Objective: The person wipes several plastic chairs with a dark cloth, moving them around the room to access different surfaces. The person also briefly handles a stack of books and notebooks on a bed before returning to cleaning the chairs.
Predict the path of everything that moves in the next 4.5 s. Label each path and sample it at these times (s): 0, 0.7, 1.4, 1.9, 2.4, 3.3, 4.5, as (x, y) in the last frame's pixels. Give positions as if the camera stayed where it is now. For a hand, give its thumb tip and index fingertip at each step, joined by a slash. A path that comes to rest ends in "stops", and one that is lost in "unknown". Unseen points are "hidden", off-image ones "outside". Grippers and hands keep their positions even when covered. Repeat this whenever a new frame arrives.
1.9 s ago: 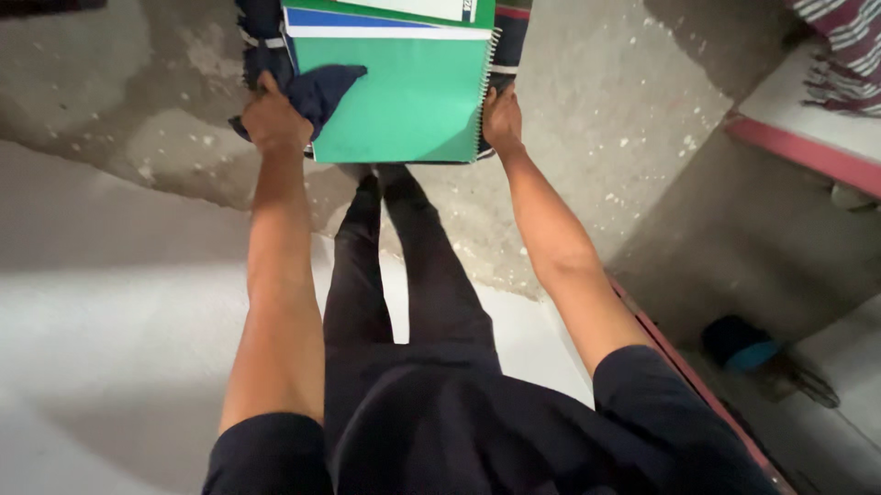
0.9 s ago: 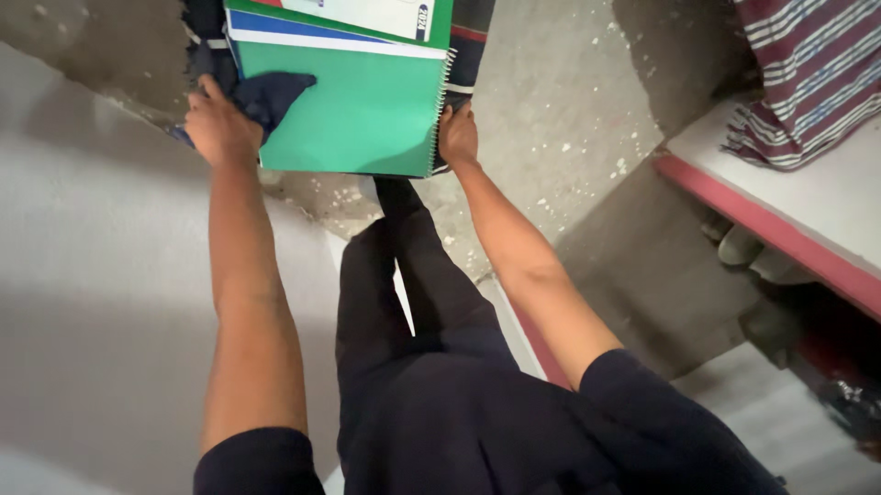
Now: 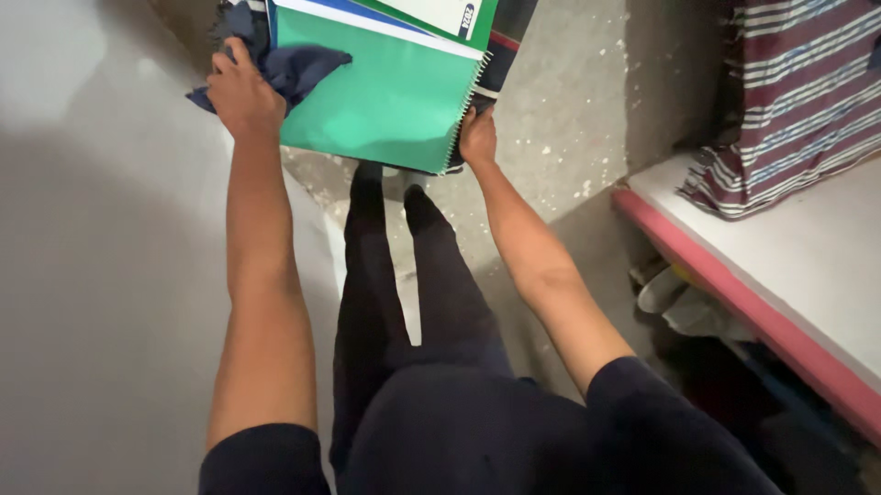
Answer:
dark blue cloth: (286, 69) (310, 170) (339, 218) (355, 245) (390, 268) (457, 287) (494, 286)
small cloth-covered table with books: (385, 62) (392, 133) (411, 183) (428, 182) (449, 190) (471, 223) (469, 237)
left hand: (259, 88)/(225, 41) (294, 181)/(261, 162) unknown
right hand: (470, 105)/(486, 103) (470, 163)/(482, 159) (476, 186)/(489, 177) (483, 218)/(494, 211) (493, 246)/(509, 243) (507, 265)/(520, 250) (551, 118)/(553, 116)

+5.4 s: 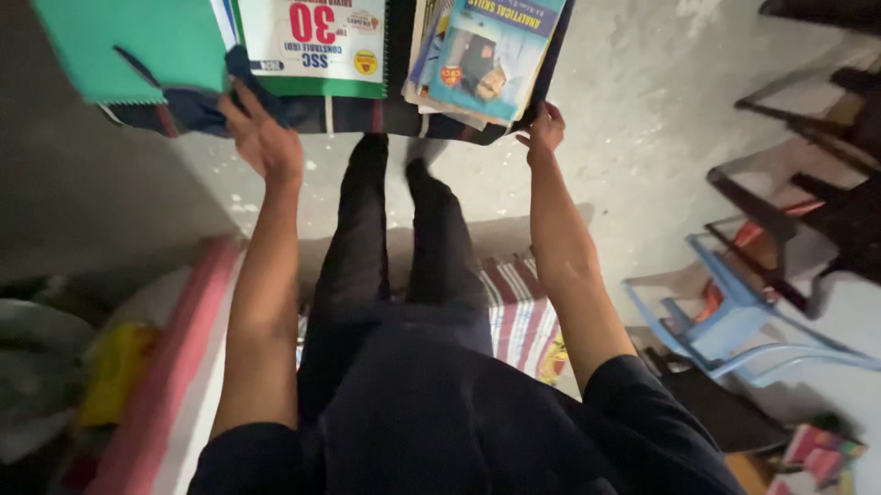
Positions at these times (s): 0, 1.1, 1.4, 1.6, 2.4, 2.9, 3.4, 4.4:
dark blue cloth: (220, 104) (364, 133) (372, 136) (382, 134) (438, 151) (546, 206) (595, 257) (733, 268)
small cloth-covered table with books: (324, 48) (346, 71) (343, 68) (340, 65) outside stops
left hand: (277, 129)/(232, 92) (379, 125)/(365, 146) (390, 132)/(372, 149) (397, 132)/(377, 147) (421, 147)/(417, 144) (492, 162)/(492, 164) (601, 260)/(602, 242) (741, 262)/(739, 261)
right hand: (539, 104)/(541, 101) (528, 68)/(525, 67) (531, 69)/(531, 68) (532, 73)/(533, 73) (451, 143)/(454, 124) (554, 205)/(555, 199) (606, 261)/(602, 249) (731, 278)/(736, 271)

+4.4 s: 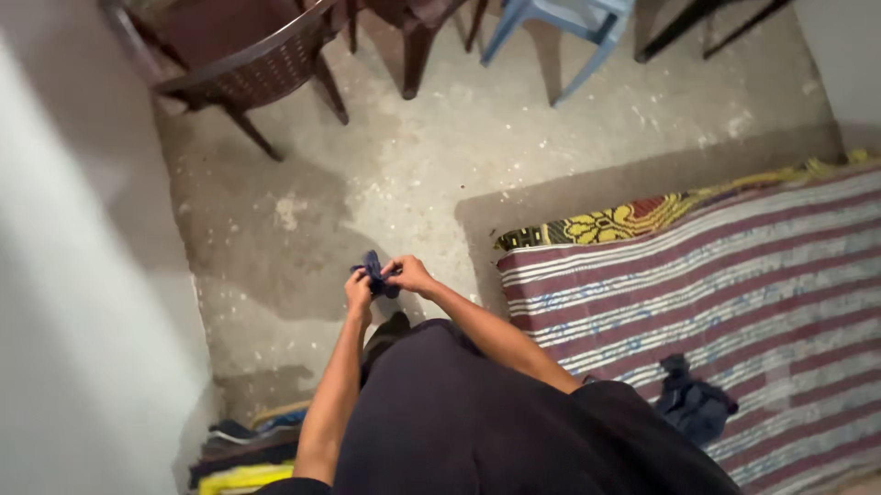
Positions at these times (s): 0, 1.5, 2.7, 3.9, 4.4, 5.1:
dark blue cloth: (377, 276) (437, 78) (637, 34) (792, 23) (798, 71) outside
black plastic chair: (709, 21) (709, 21) (709, 21) (709, 21) outside outside
left hand: (370, 271)/(374, 265) (444, 64)/(441, 67) (645, 24)/(641, 29) outside outside outside
right hand: (383, 280)/(379, 272) outside outside (793, 25)/(798, 27) (804, 67)/(808, 70) outside

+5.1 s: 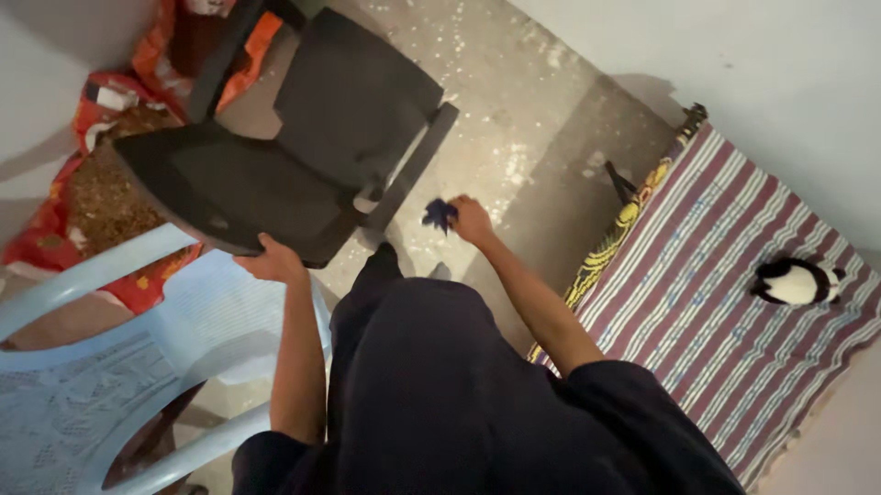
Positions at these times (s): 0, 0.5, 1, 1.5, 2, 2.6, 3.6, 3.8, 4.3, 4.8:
dark blue cloth: (440, 214) (406, 153) (391, 174) (405, 222) (500, 30) (630, 142) (709, 105) (721, 97) (803, 86) (833, 32)
black plastic chair: (303, 158) (301, 136) (303, 118) (372, 93) (503, 93) (572, 150) (629, 84) (646, 70) (697, 82) (700, 54)
left hand: (262, 236)/(237, 243) (216, 220)/(205, 217) (208, 170)/(183, 164) (291, 131)/(253, 110) (435, 103)/(427, 85) (540, 133)/(536, 102) (577, 64)/(573, 44) (600, 54)/(593, 28) (692, 30)/outside outside
right hand: (448, 218)/(447, 204) (407, 154)/(403, 144) (396, 177)/(393, 169) (414, 222)/(415, 207) (507, 94)/(521, 68) (634, 148)/(651, 144) (724, 112)/(727, 117) (739, 104)/(739, 112) (819, 78)/(815, 89) (845, 27)/(846, 34)

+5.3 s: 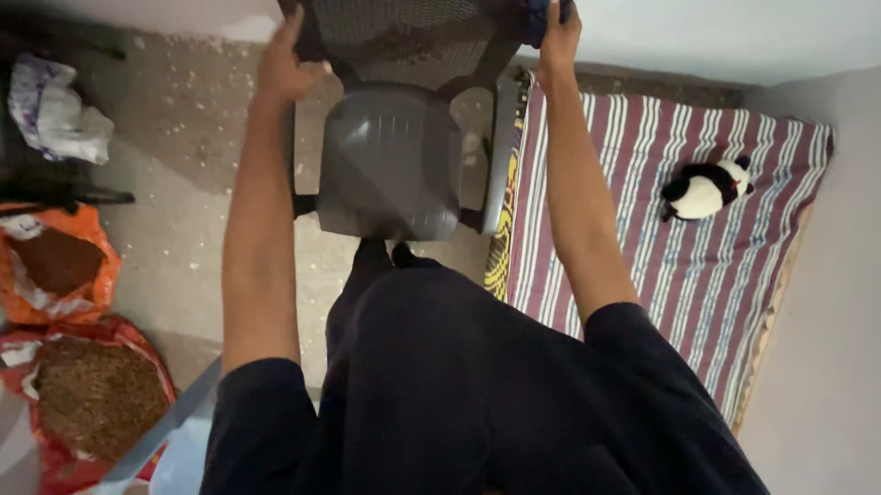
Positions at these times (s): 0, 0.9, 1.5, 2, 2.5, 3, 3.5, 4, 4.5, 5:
dark blue cloth: (542, 19) (516, 177) (498, 172) (525, 171) (521, 173) (527, 176) (353, 292) (278, 407) (282, 389) (275, 418)
black plastic chair: (392, 124) (408, 98) (422, 99) (442, 111) (440, 124) (432, 133) (392, 182) stops
left hand: (324, 62)/(294, 5) (314, 156)/(273, 133) (314, 156)/(282, 150) (334, 167)/(302, 158) (341, 177)/(297, 159) (364, 199)/(326, 178) (347, 264)/(352, 263) (247, 405)/(260, 394) (268, 404)/(277, 391) (285, 421)/(277, 422)
right hand: outside (546, 174)/(558, 178) (492, 165)/(505, 165) (511, 167)/(530, 160) (509, 169)/(532, 158) (518, 185)/(535, 177) (350, 286)/(345, 276) (278, 403)/(279, 386) (272, 387)/(272, 385) (273, 422)/(264, 423)

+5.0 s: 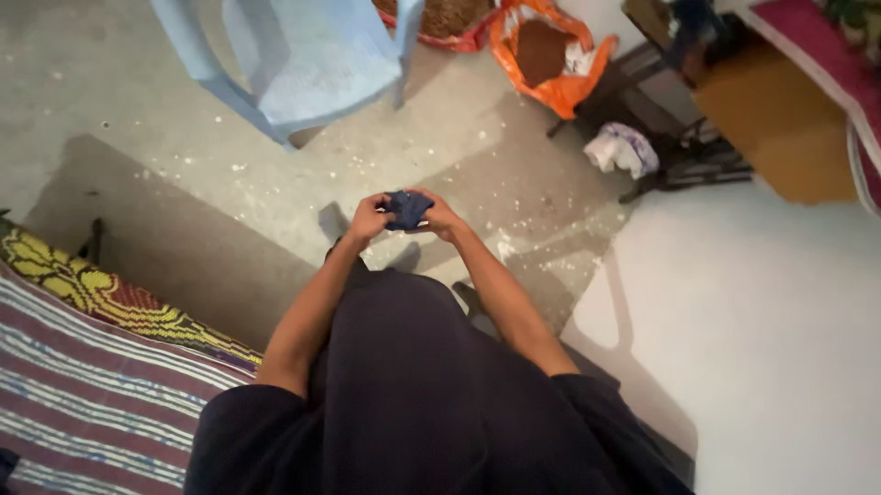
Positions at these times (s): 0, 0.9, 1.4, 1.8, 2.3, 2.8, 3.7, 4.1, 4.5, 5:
dark blue cloth: (406, 210) (395, 161) (376, 39) outside outside outside (468, 18) (494, 87) (487, 140) (490, 242)
light blue plastic chair: (303, 55) (303, 55) (303, 55) (303, 55) outside (291, 10) outside (408, 1) (436, 36) (493, 125)
left hand: (396, 215)/(398, 204) (271, 153)/(274, 153) (228, 128)/(233, 133) (241, 47)/(245, 55) (240, 31)/(241, 39) (204, 13)/(163, 29) outside outside outside (405, 55)/(394, 17)
right hand: (410, 213)/(405, 195) (397, 150)/(407, 146) (383, 32)/(390, 26) outside outside outside (466, 4)/(478, 24) (496, 73)/(501, 94) (492, 128)/(499, 152) (498, 236)/(493, 254)

